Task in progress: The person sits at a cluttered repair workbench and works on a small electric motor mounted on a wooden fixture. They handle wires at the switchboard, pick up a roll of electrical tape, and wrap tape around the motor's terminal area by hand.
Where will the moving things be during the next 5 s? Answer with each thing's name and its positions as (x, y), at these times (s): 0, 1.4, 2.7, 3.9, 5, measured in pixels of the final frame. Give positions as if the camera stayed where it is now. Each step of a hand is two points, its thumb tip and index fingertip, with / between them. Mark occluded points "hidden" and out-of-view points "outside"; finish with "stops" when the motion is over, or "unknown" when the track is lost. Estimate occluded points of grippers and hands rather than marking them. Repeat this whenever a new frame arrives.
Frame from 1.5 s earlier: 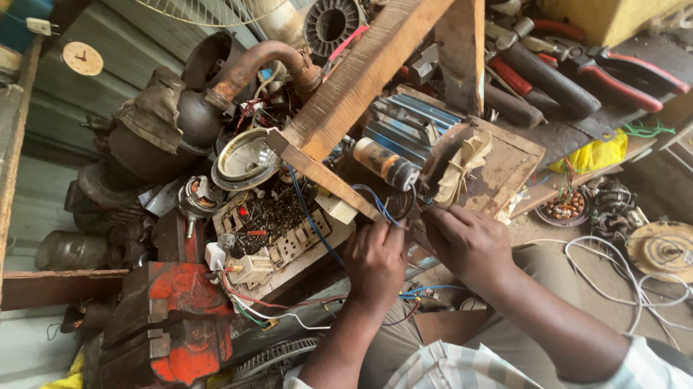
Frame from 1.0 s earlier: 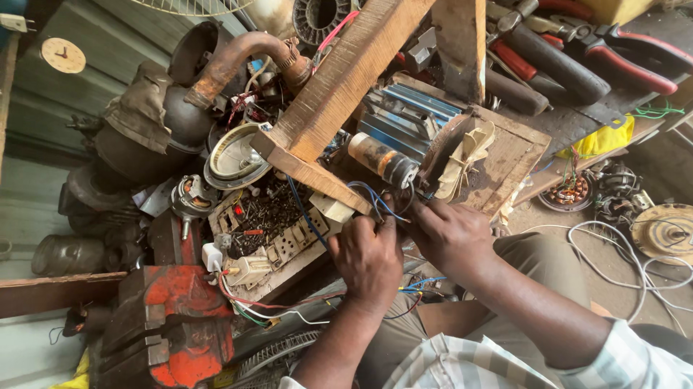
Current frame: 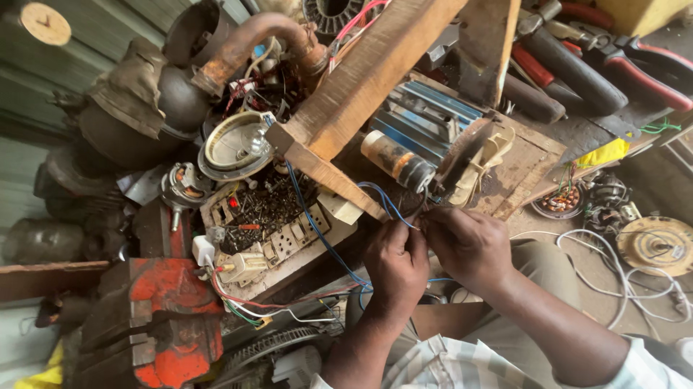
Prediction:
blue test lead wires: (352, 274) (301, 309) (292, 306) (300, 307) (305, 305)
left hand: (414, 225)/(419, 211) (390, 225)/(391, 226) (386, 240)/(384, 226) (372, 245)/(372, 235) (383, 243)/(382, 227)
right hand: (428, 226)/(430, 215) (435, 219)/(412, 206) (414, 242)/(410, 229) (432, 237)/(433, 231) (418, 225)/(424, 220)

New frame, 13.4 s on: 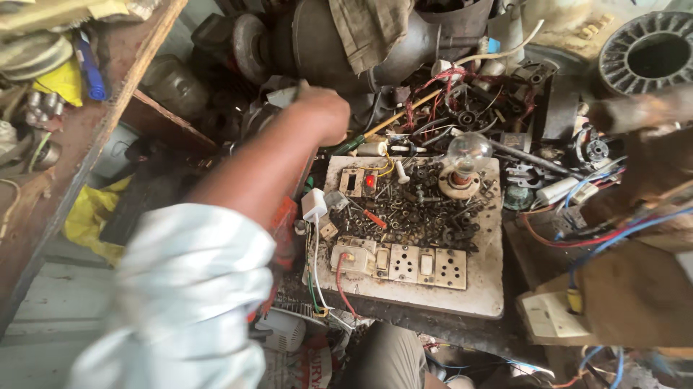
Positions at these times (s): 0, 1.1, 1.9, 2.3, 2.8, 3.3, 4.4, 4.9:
yellow electrical tape roll: hidden (375, 194) outside outside outside outside outside outside
small silver motor with copper windings: (279, 106) (244, 164) stops
left hand: (342, 133)/(339, 120) (369, 217)/(356, 185) outside outside outside outside outside outside
right hand: (563, 362)/(586, 350) outside outside outside outside outside outside outside

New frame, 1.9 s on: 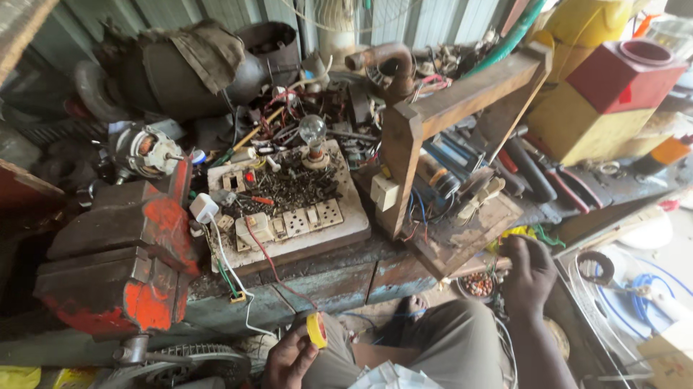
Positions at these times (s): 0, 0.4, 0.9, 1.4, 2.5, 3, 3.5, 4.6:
yellow electrical tape roll: (316, 330) (339, 326) (351, 345) (365, 354) (366, 350) (370, 357) (367, 346) (378, 348)
left hand: (321, 343)/(323, 311) (346, 351)/(343, 316) (363, 368)/(351, 344) (381, 381)/(361, 359) (384, 371)/(370, 350) (386, 382)/(369, 357) (385, 370)/(364, 356) (392, 369)/(372, 354)
right hand: (517, 237)/(512, 231) (481, 254)/(491, 249) (440, 310)/(447, 292) (391, 365)/(388, 338) (388, 354)/(390, 332) (391, 361)/(393, 338) (393, 356)/(402, 321) (397, 355)/(405, 323)

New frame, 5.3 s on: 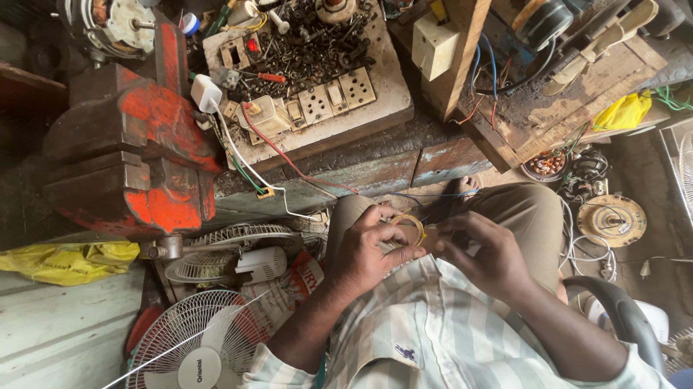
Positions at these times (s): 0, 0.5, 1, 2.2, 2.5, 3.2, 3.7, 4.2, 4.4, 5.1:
yellow electrical tape roll: (406, 231) (408, 233) (417, 233) (398, 230) (411, 219) (410, 241) (427, 241) (452, 253) (468, 292) outside
strip of yellow tape: hidden hidden hidden (472, 224) (470, 236) (471, 238) (468, 249) (465, 258) (484, 212) (563, 224)
left hand: (422, 255)/(403, 242) (426, 259)/(405, 246) (433, 259)/(422, 246) (415, 263)/(407, 240) (422, 253)/(428, 198) (447, 281)/(460, 213) (470, 284)/(461, 219) (484, 269)/(484, 233) (502, 296)/(516, 279) outside
right hand: (441, 246)/(443, 230) (431, 247)/(434, 237) (439, 248)/(446, 239) (524, 227)/(534, 221) (508, 258)/(508, 225) (461, 252)/(455, 241) (464, 232)/(460, 225) (481, 233)/(478, 233) (512, 207)/(506, 210) (581, 212)/(568, 207)

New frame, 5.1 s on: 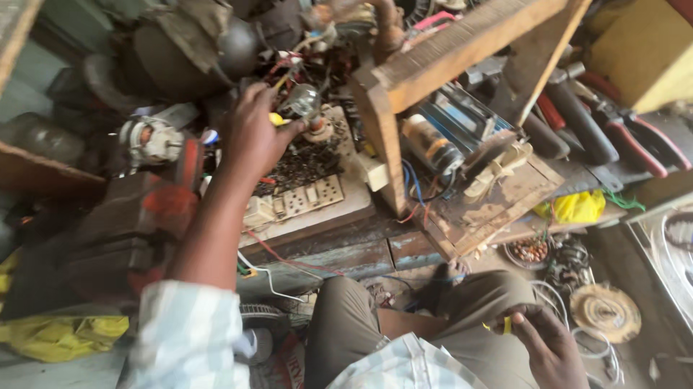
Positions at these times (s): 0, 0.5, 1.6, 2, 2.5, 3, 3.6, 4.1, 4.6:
yellow electrical tape roll: (277, 118) (263, 113) stops
strip of yellow tape: (500, 325) (460, 272) hidden hidden hidden hidden (441, 245) (461, 257) (467, 276)
left hand: (305, 122)/(278, 88) (445, 220)/(436, 206) (433, 199)/(438, 187) (424, 198)/(437, 176) (413, 188)/(414, 190) (416, 190)/(412, 193) (424, 186)/(422, 182) (440, 216)/(431, 191) (465, 266)/(459, 261)
right hand: (514, 315)/(504, 308) (466, 274)/(468, 253) (448, 221)/(453, 194) (434, 207)/(440, 192) (423, 197)/(427, 197) (427, 224)/(426, 194) (444, 222)/(450, 199) (465, 246)/(466, 228) (466, 277)/(462, 252)

